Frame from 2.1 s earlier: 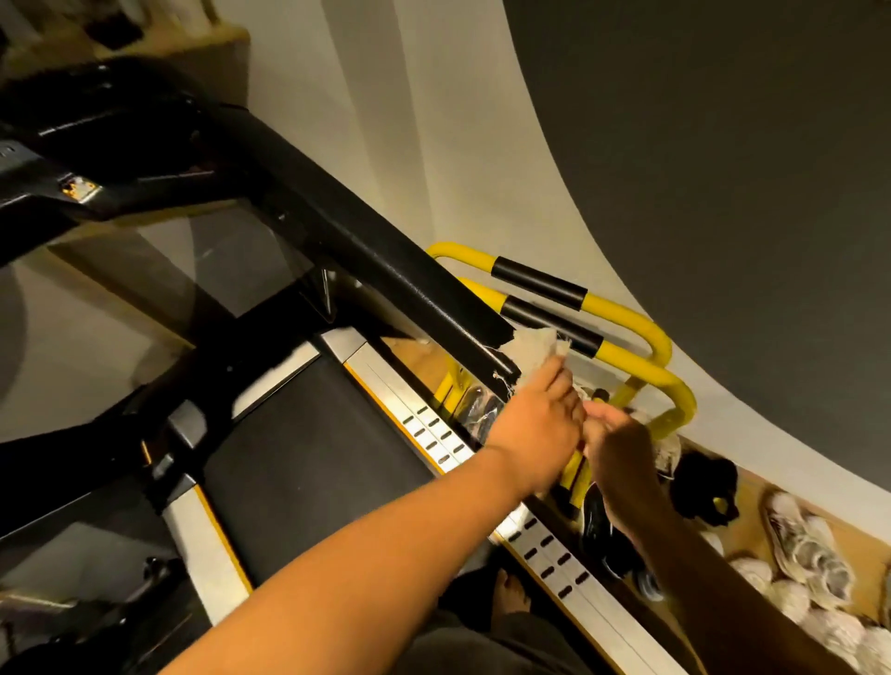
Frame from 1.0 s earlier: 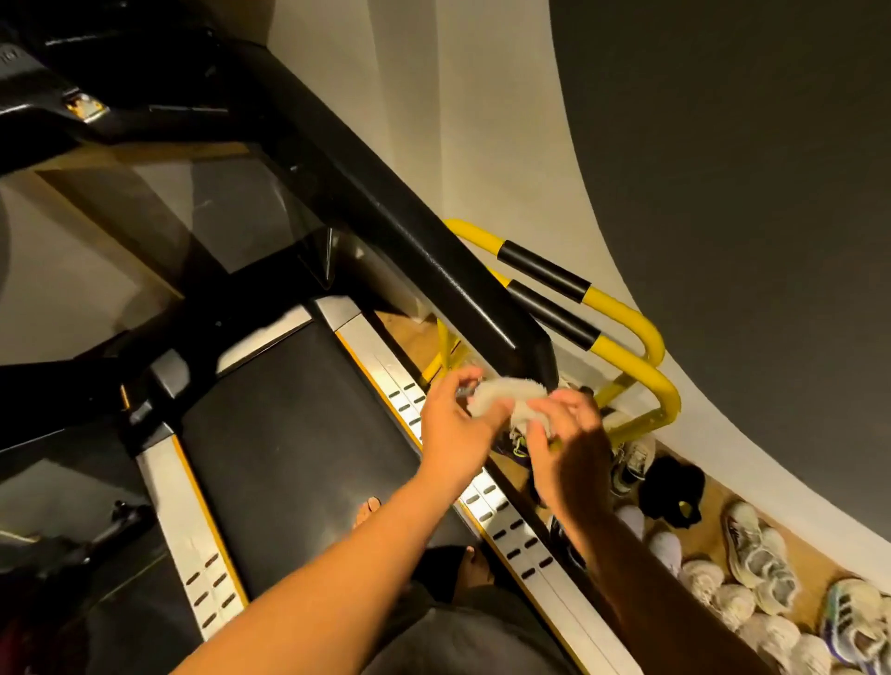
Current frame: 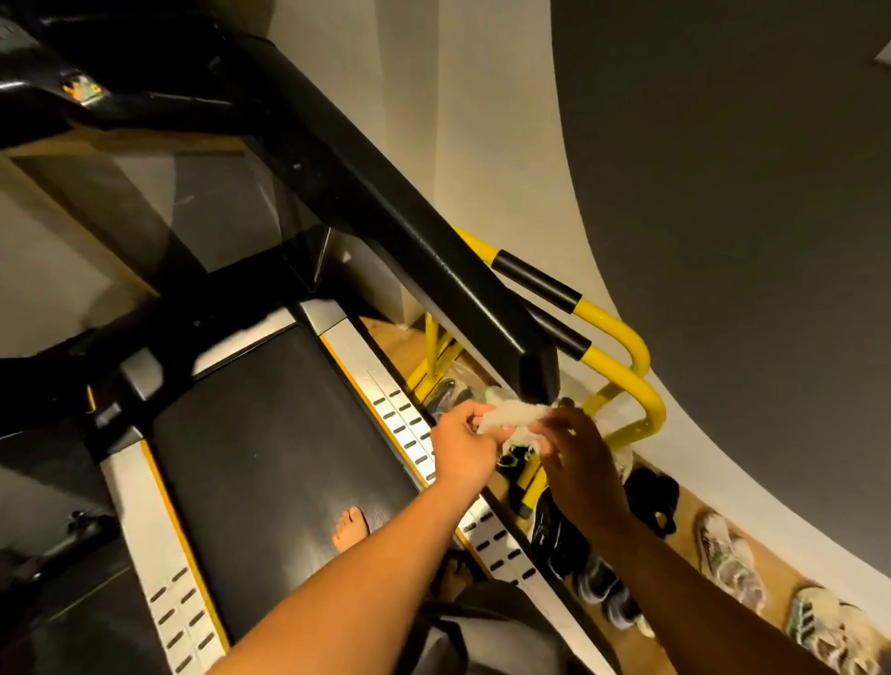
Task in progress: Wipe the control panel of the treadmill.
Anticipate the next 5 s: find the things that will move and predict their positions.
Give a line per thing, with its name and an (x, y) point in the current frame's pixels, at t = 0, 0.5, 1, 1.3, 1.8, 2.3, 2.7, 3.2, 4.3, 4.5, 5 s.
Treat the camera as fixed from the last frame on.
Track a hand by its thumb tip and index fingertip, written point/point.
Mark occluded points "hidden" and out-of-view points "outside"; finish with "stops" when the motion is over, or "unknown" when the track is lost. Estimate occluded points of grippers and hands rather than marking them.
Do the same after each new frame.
small frayed beige towel: (512, 418) (459, 345) (315, 186) (325, 208) (267, 148) (222, 127) (173, 81) (84, 1) (108, 70) (115, 82) (91, 55)
left hand: (514, 425)/(509, 414) (466, 345)/(473, 343) (326, 196)/(325, 191) (349, 237)/(337, 225) (268, 156)/(268, 162) (212, 133)/(211, 141) (159, 82)/(148, 100) outside (88, 83)/(63, 69) (87, 81)/(65, 70) (80, 71)/(65, 69)
right hand: (541, 435)/(537, 415) (478, 368)/(473, 347) (336, 175)/(328, 168) (342, 207)/(336, 202) (274, 135)/(269, 127) (230, 100)/(248, 116) (201, 55)/(191, 38) (142, 29)/outside (94, 55)/(83, 57) (117, 84)/(112, 88) (95, 46)/(67, 33)

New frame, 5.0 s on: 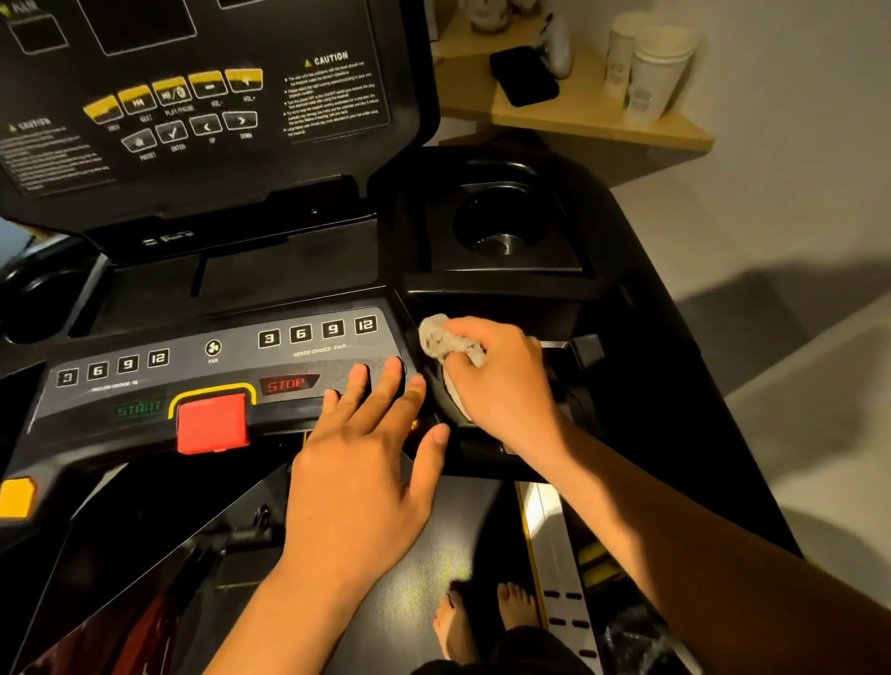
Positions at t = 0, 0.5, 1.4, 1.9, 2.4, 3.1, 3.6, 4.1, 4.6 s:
small frayed beige towel: (448, 351) (525, 424) hidden hidden (399, 279) (533, 236) (484, 200) (508, 255) (485, 244)
left hand: (434, 431)/(414, 383) (429, 430)/(414, 382) (409, 424)/(411, 382) (409, 436)/(410, 389) (402, 446)/(407, 396) (509, 250)/(503, 232) (474, 238)/(460, 230) (472, 251)/(467, 258) (469, 247)/(467, 249)
right hand: (458, 343)/(432, 315) (530, 410)/(526, 419) (609, 506)/(592, 493) (594, 443)/(588, 439) (417, 313)/(398, 281) (551, 245)/(533, 210) (498, 204)/(509, 183) (518, 248)/(507, 258) (479, 229)/(480, 229)

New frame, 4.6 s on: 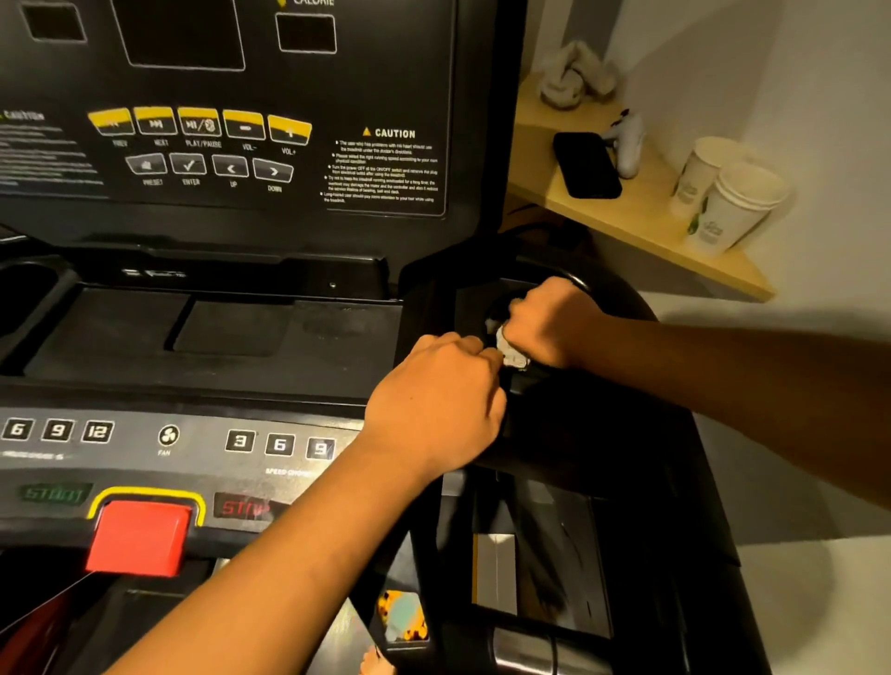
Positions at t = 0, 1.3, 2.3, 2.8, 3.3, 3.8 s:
small frayed beige towel: (511, 348) (472, 300) (332, 381) (276, 377) (229, 298) (317, 343)
left hand: (500, 377)/(495, 371) (450, 357)/(437, 352) (325, 382)/(329, 354) (228, 396)/(195, 391) (213, 358)/(198, 314) (290, 349)/(308, 316)
right hand: (509, 332)/(508, 328) (474, 353)/(484, 313) (325, 326)/(294, 290) (313, 344)/(266, 345) (305, 274)/(249, 221) (358, 369)/(344, 350)

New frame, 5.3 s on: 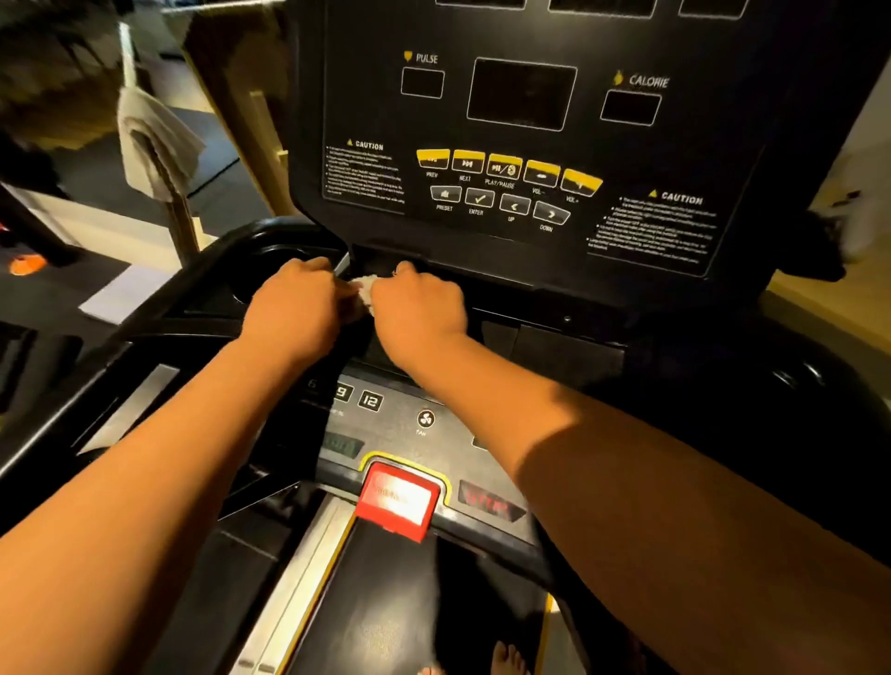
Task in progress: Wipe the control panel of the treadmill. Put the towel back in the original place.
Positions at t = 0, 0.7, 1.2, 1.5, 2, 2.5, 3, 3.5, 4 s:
small frayed beige towel: (363, 291) (566, 380) (577, 350) (562, 397) (340, 314) (349, 331) (615, 341) outside (864, 197)
left hand: (351, 302)/(349, 296) (537, 379)/(546, 369) (557, 366)/(559, 355) (519, 393)/(556, 375) (312, 322)/(335, 302) (333, 344)/(349, 332) (647, 316)/(655, 311) outside (874, 196)/(855, 164)
right hand: (394, 302)/(387, 294) (584, 388)/(572, 374) (604, 351)/(589, 343) (591, 409)/(571, 409) (368, 332)/(354, 332) (374, 341)/(371, 343) (625, 267)/(628, 285) outside (843, 234)/(850, 197)

